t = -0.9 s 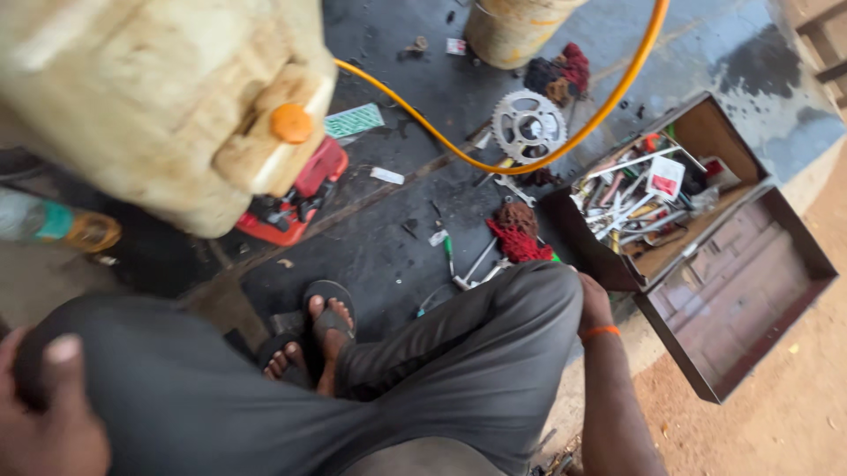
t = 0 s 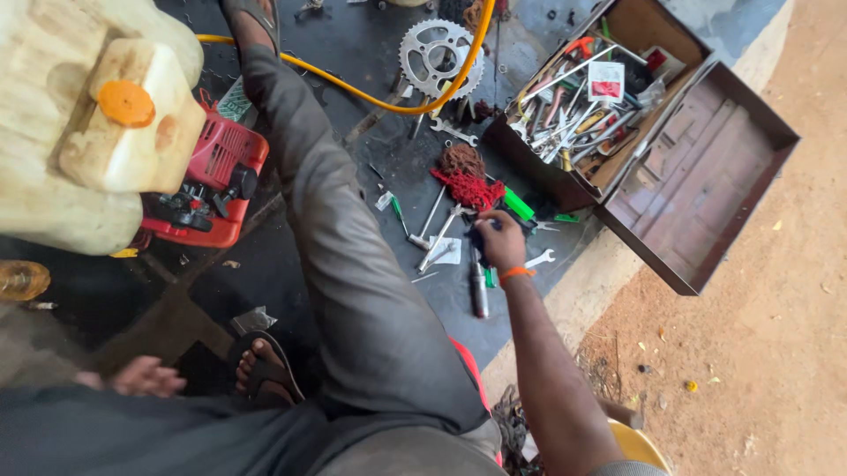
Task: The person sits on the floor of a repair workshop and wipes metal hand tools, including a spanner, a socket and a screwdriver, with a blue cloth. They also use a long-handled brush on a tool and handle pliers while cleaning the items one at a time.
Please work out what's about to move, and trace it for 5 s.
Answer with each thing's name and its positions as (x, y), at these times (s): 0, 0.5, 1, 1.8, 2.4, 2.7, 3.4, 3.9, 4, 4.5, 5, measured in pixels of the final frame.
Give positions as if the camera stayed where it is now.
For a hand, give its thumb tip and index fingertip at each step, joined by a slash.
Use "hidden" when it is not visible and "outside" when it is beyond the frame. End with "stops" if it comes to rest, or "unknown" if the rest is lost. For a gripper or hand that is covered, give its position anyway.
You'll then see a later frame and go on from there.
dark blue cloth: (482, 238) (443, 236) (376, 232) (268, 214) (273, 250) (300, 222) (354, 234) (390, 300) (448, 261) (536, 181) (445, 246)
small green-handled screwdriver: (398, 214) (377, 205) (337, 189) hidden hidden (255, 239) (263, 257) (342, 240) (415, 190) hidden hidden
slim T-handle socket wrench: (441, 237) (441, 237) (441, 237) (441, 237) (441, 237) (441, 237) (441, 237) (441, 237) (441, 237) (441, 237) (454, 212)
left hand: (169, 358)/(177, 353) (152, 376)/(164, 370) (210, 224)/(209, 199) (228, 222)/(290, 216) (264, 234)/(277, 236) (241, 229)/(262, 214) (267, 247)/(254, 204) (271, 256)/(276, 239) (258, 258)/(264, 242) (204, 286)/(214, 268) (219, 269)/(228, 256)
right hand: (477, 218)/(479, 220) (405, 207)/(411, 206) (351, 223)/(358, 212) (263, 219)/(253, 200) (259, 268)/(246, 218) (289, 215)/(291, 205) (351, 195)/(335, 214) (384, 258)/(374, 274) (451, 224)/(437, 236) (539, 156)/(531, 158) (441, 215)/(444, 223)

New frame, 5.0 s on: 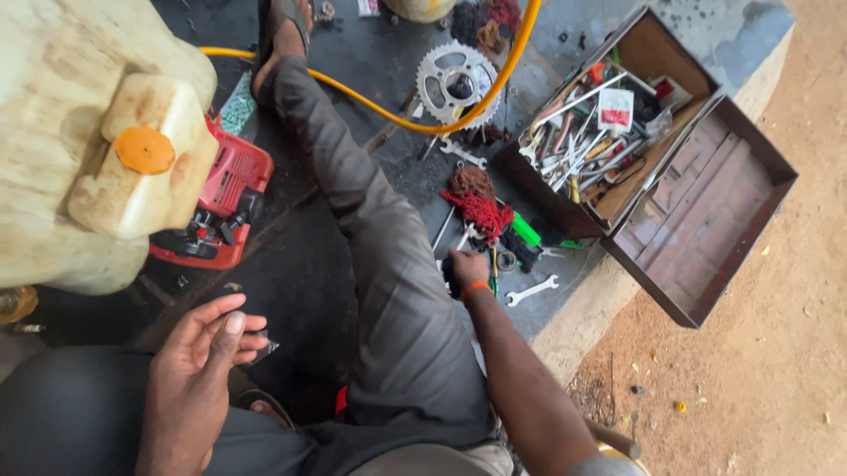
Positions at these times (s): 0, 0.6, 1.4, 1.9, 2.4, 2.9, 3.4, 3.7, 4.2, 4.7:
dark blue cloth: (451, 272) (522, 299) (369, 400) (316, 308) (378, 313) (506, 237) (389, 227) (442, 280) (464, 253) (382, 350)
slim T-handle socket wrench: (463, 241) (515, 248) (171, 402) (181, 414) (224, 288) hidden outside outside hidden (160, 358)
red and brown yarn rag: (476, 201) (496, 206) (488, 197) stops
left hand: (237, 320)/(243, 301) (245, 312)/(253, 292) (171, 239)/(246, 219) (225, 265)/(298, 239) (212, 222)/(276, 218) (200, 289)/(258, 252) (394, 348)/(387, 331) (363, 352)/(345, 342) (160, 332)/(185, 304) (165, 230)/(212, 217)
right hand: (450, 241)/(451, 248) (520, 265)/(513, 273) (349, 380)/(353, 357) (304, 296)/(297, 314) (384, 330)/(371, 315) (472, 239)/(452, 216) (391, 236)/(367, 202) (445, 299)/(424, 251) (474, 260)/(439, 244) (386, 330)/(372, 340)

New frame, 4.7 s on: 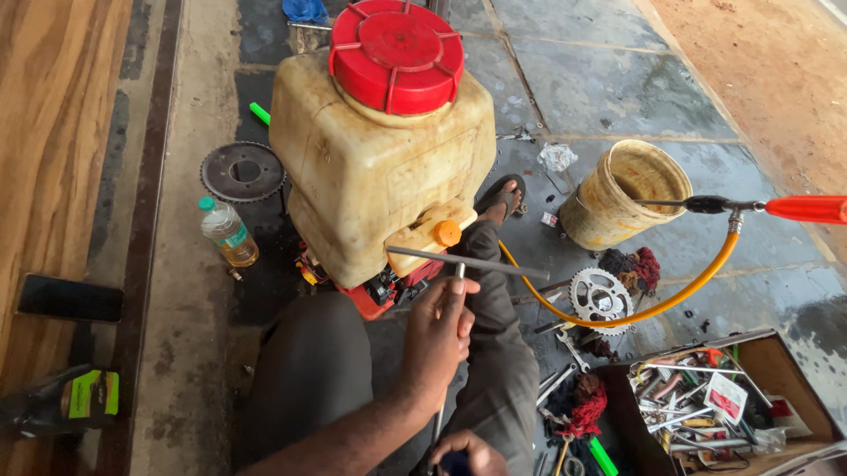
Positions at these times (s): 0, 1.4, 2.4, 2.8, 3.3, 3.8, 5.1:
dark blue cloth: (454, 464) (671, 468) (570, 450) (535, 444) (479, 431) (471, 338) (498, 317)
silver ring spanner: (555, 385) (555, 385) (555, 385) (547, 393) (484, 336) (447, 345) (461, 327)
left hand: (460, 286)/(477, 294) (322, 327)/(325, 307) (374, 369)/(374, 338) (401, 362)/(399, 337) (480, 356)/(488, 359) (452, 356)/(447, 384) (438, 337)/(439, 354)
right hand: (469, 448)/(447, 450) (691, 435)/(680, 431) (530, 406)/(541, 417) (535, 409)/(530, 417) (474, 407)/(474, 402) (485, 317)/(471, 317) (528, 300)/(499, 304)

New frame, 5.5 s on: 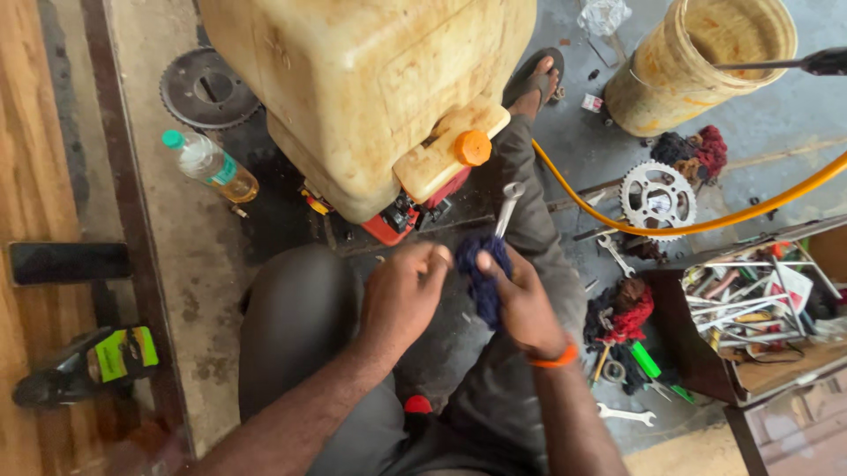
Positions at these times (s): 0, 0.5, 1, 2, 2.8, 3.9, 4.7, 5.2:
dark blue cloth: (482, 274) (484, 334) (507, 320) (497, 354) (482, 398) hidden (527, 347) (500, 289)
silver ring spanner: (502, 225) (436, 267) (442, 260) (448, 275) (465, 306) hidden hidden hidden
socket with thin metal rod handle: (593, 290) (593, 290) (593, 290) (593, 290) (593, 290) (593, 290) (554, 292) (504, 304)
left hand: (451, 253)/(445, 257) (437, 231)/(463, 249) (422, 215)/(452, 220) (452, 249)/(471, 269) (471, 270)/(484, 278) (451, 297)/(443, 270) (532, 322)/(525, 290) (488, 287)/(492, 258)
right hand: (476, 257)/(463, 260) (473, 331)/(470, 323) (505, 306)/(503, 294) (487, 345)/(479, 336) (474, 365)/(462, 366) (553, 312)/(559, 320) (544, 306)/(533, 304) (514, 306)/(514, 270)

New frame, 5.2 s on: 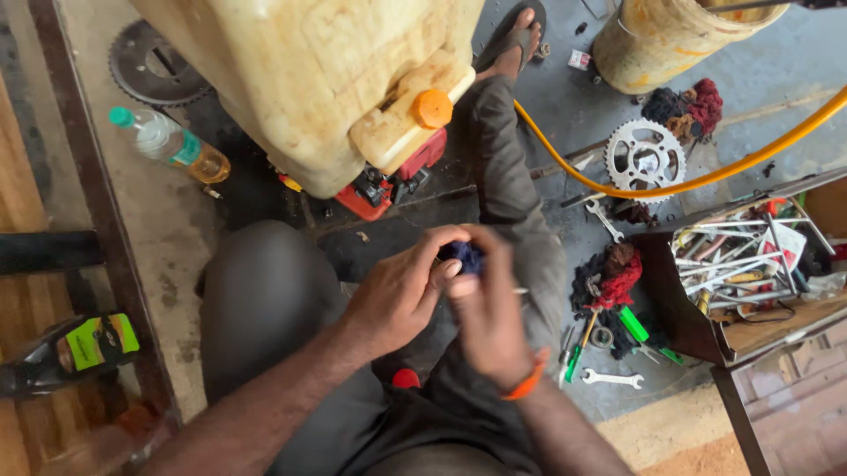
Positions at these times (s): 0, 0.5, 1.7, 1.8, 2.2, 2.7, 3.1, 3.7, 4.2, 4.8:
dark blue cloth: (462, 259) (488, 357) (527, 256) (524, 256) (507, 289) (507, 293) (498, 291) (498, 293) (555, 262) (542, 287)
socket with thin metal rod handle: (474, 275) (433, 295) (481, 260) (473, 257) (487, 257) (471, 307) (469, 313) (470, 313) (482, 262) (465, 249)
left hand: (449, 258)/(453, 226) (426, 243)/(429, 216) (459, 265)/(477, 303) (458, 269)/(476, 305) (469, 285)/(475, 305) (459, 318)/(448, 319) (466, 326)/(444, 329) (465, 324)/(447, 326) (467, 278)/(464, 295) (453, 269)/(455, 294)
right hand: (474, 276)/(479, 239) (469, 346)/(470, 351) (534, 270)/(548, 249) (526, 274)/(536, 249) (535, 247)/(511, 248) (489, 301)/(490, 295) (484, 308)/(494, 291) (487, 308)/(490, 297) (621, 265)/(557, 239) (579, 256)/(536, 262)

